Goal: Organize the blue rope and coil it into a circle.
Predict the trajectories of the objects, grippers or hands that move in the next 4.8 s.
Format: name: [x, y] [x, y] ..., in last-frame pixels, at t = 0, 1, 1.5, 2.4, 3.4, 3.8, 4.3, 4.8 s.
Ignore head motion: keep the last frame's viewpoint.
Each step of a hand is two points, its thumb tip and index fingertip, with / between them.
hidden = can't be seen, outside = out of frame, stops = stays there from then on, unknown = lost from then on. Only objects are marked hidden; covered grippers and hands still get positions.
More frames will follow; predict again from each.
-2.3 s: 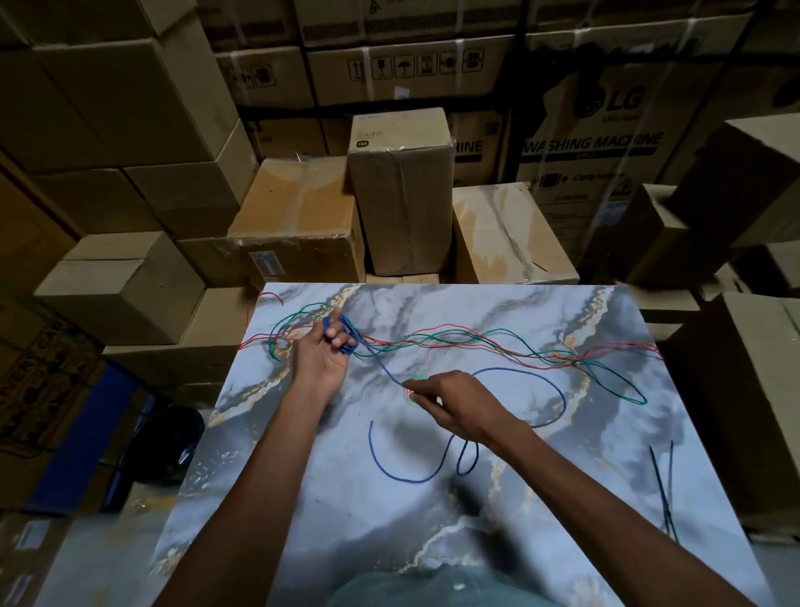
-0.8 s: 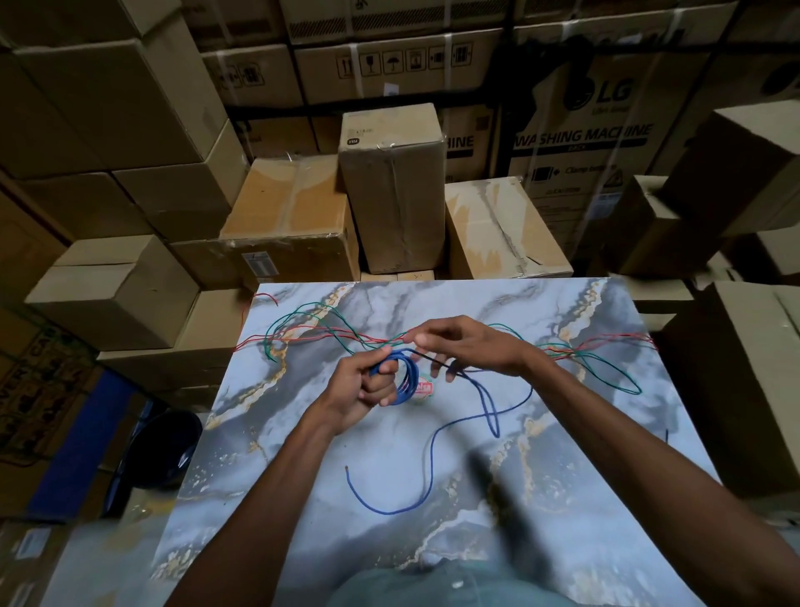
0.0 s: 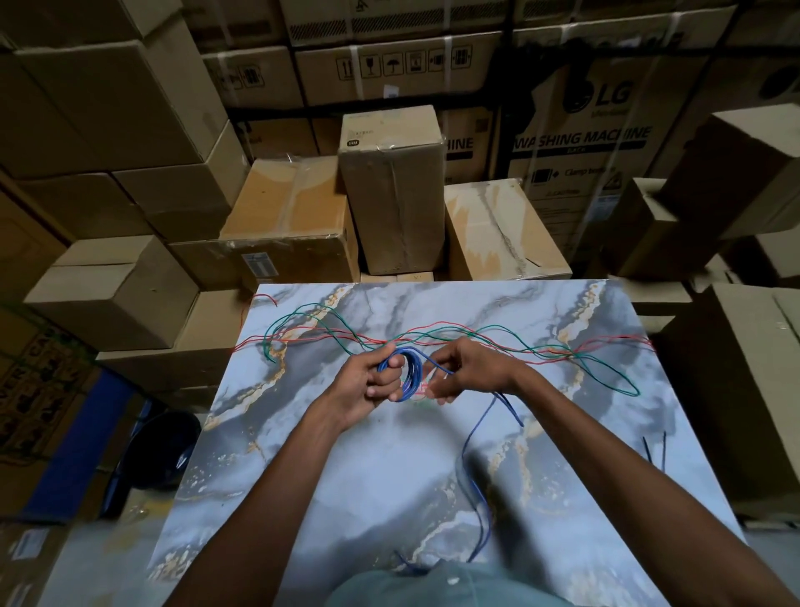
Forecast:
blue rope: [408, 373] [351, 345] [326, 338] [402, 403] [370, 377] [336, 352] [252, 336] [287, 346]
left hand: [395, 344]/[393, 366] [334, 323]/[335, 345] [305, 316]/[302, 339] [408, 406]/[395, 409] [371, 350]/[359, 377] [311, 326]/[320, 342] [231, 330]/[231, 324] [281, 326]/[299, 328]
right hand: [430, 390]/[424, 383] [459, 337]/[458, 352] [459, 346]/[487, 371] [444, 312]/[446, 331] [437, 361]/[425, 325] [373, 362]/[395, 378] [374, 384]/[377, 397] [352, 394]/[360, 412]

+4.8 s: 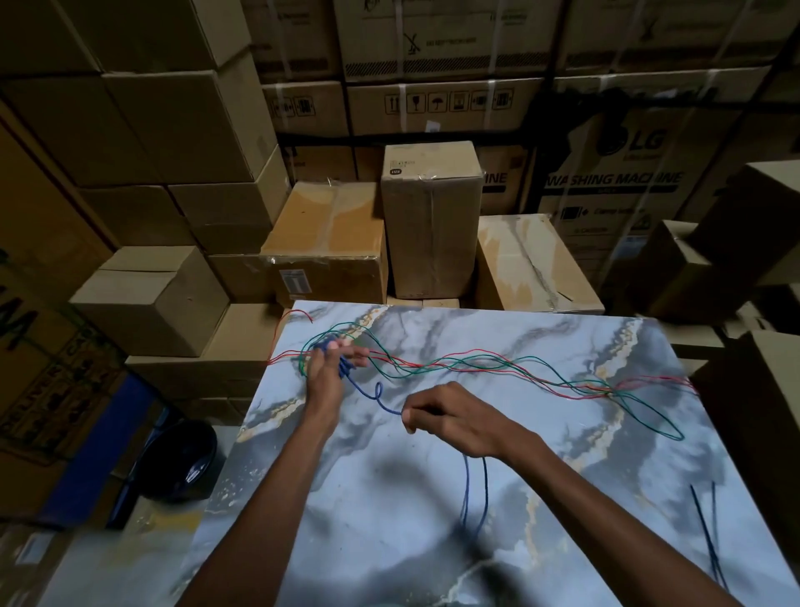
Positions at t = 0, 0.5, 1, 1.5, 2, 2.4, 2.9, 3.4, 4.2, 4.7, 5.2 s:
blue rope: [341, 363] [410, 398] [410, 408] [407, 413] [412, 405] [422, 408] [416, 402] [401, 395] [400, 385] [400, 375] [401, 370]
left hand: [332, 342]/[348, 345] [400, 401]/[395, 419] [406, 405]/[398, 417] [414, 405]/[420, 416] [422, 419]/[420, 424] [425, 407]/[432, 418] [417, 396]/[405, 406] [401, 383]/[388, 399] [385, 358]/[390, 375] [386, 354]/[392, 371] [379, 340]/[384, 358]
right hand: [408, 415]/[416, 434] [444, 356]/[451, 368] [427, 434]/[427, 404] [408, 412]/[410, 401] [416, 405]/[427, 406] [471, 354]/[483, 366] [453, 388]/[471, 394] [413, 414]/[423, 435] [437, 367]/[423, 355] [415, 374]/[407, 383] [460, 345]/[468, 359]

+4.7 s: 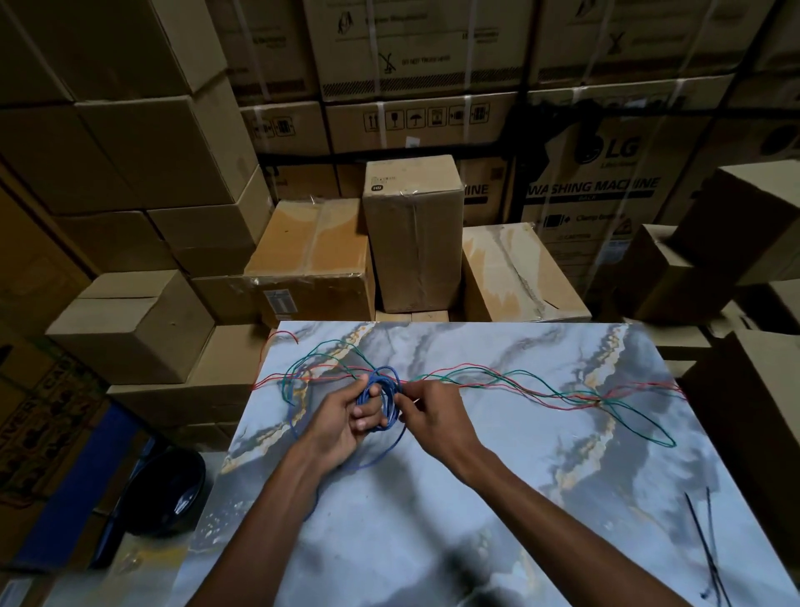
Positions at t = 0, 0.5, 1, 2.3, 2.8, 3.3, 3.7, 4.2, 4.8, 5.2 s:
blue rope: [384, 398] [384, 393] [317, 354] [404, 406] [411, 396] [364, 369] [401, 384] [421, 395] [409, 385] [367, 377]
left hand: [368, 377]/[375, 394] [360, 363]/[365, 383] [295, 335]/[296, 345] [396, 392]/[407, 407] [396, 381]/[405, 393] [345, 354]/[349, 359] [382, 365]/[389, 376] [408, 376]/[410, 389] [389, 365]/[397, 377] [341, 359]/[351, 366]
right hand: [399, 396]/[392, 406] [443, 364]/[453, 378] [467, 382]/[462, 378] [436, 356]/[437, 360] [425, 366]/[433, 385] [476, 369]/[496, 403] [448, 333]/[434, 340] [437, 339]/[433, 386] [447, 368]/[454, 399] [489, 401]/[484, 404]

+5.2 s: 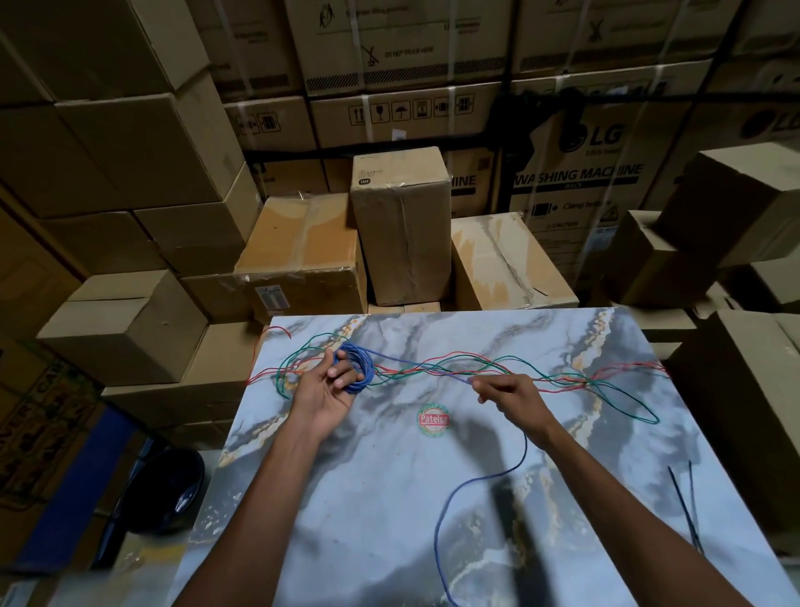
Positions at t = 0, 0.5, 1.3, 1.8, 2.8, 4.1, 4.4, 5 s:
blue rope: [358, 367] [349, 375] [402, 390] [407, 401] [409, 405] [317, 368] [334, 372] [403, 392]
left hand: [331, 350]/[341, 356] [342, 356]/[355, 356] [386, 379]/[408, 396] [386, 379]/[399, 397] [393, 385]/[398, 400] [288, 360]/[306, 354] [315, 352]/[343, 357] [392, 375]/[418, 395]
right hand: [478, 385]/[473, 388] [409, 429]/[398, 428] [418, 356]/[418, 357] [425, 376]/[410, 400] [410, 411]/[437, 413] [421, 428]/[416, 427] [388, 430]/[382, 431] [426, 331]/[425, 332]

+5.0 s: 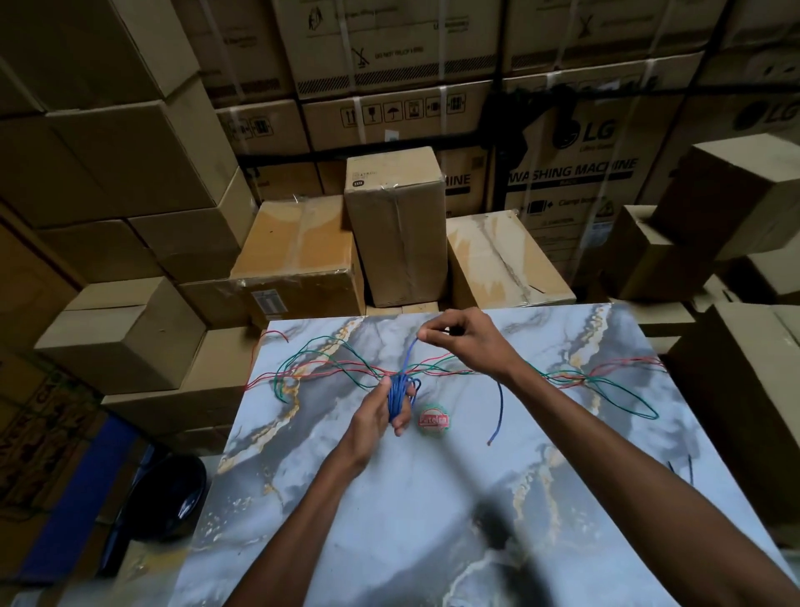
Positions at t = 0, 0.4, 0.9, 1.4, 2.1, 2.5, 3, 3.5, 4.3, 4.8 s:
blue rope: [399, 394] [408, 406] [391, 401] [407, 426] [399, 410] [363, 393] [372, 390] [369, 388] [420, 399] [412, 413]
left hand: [386, 377]/[413, 396] [386, 383]/[395, 401] [373, 377]/[371, 402] [412, 395]/[392, 417] [383, 377]/[382, 402] [340, 369]/[347, 385] [350, 374]/[367, 374] [352, 367]/[355, 372] [414, 384]/[431, 406] [394, 377]/[397, 414]
right hand: [420, 332]/[419, 333] [430, 381]/[431, 396] [433, 385]/[426, 417] [411, 428]/[401, 413] [429, 427]/[426, 415] [450, 445]/[437, 441] [451, 448]/[428, 444] [459, 448]/[434, 440] [434, 366]/[438, 363] [432, 388]/[422, 392]

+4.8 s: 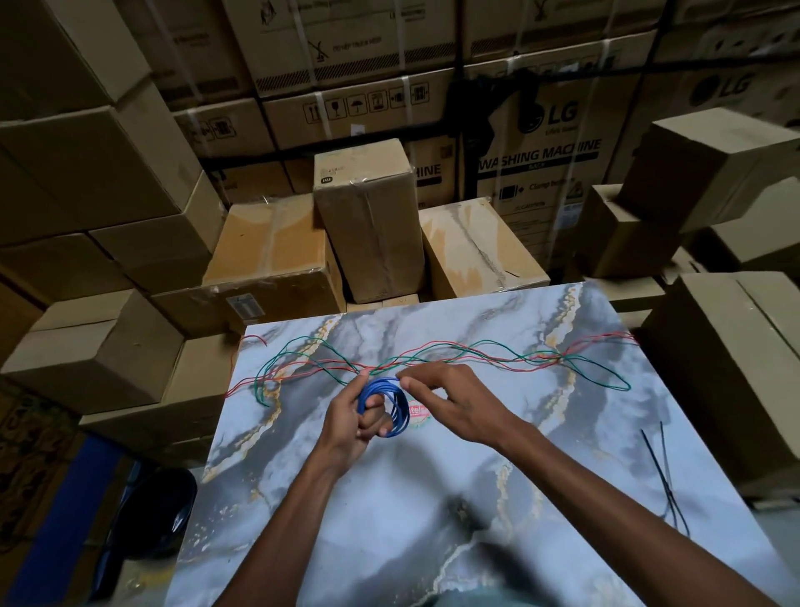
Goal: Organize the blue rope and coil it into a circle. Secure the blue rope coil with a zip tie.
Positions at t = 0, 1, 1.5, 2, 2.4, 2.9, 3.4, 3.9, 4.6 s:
blue rope: [388, 405] [410, 407] [444, 418] [472, 426] [479, 444] [480, 449] [476, 443] [466, 444] [442, 430]
black zip tie: [662, 479] [662, 479] [662, 479] [662, 479] [662, 479] [671, 466] [639, 462] [616, 438] [519, 380]
left hand: [368, 372]/[373, 407] [386, 376]/[410, 399] [421, 393]/[429, 416] [455, 398]/[461, 421] [460, 419]/[465, 441] [461, 423]/[467, 445] [455, 420]/[463, 441] [445, 422]/[453, 443] [419, 410]/[433, 418]
right hand: [405, 379]/[396, 384] [423, 397]/[417, 383] [447, 400]/[445, 404] [476, 406]/[474, 397] [606, 453]/[601, 451] [648, 482]/[646, 474] [621, 456]/[616, 457] [611, 428]/[606, 429] [517, 369]/[517, 364]

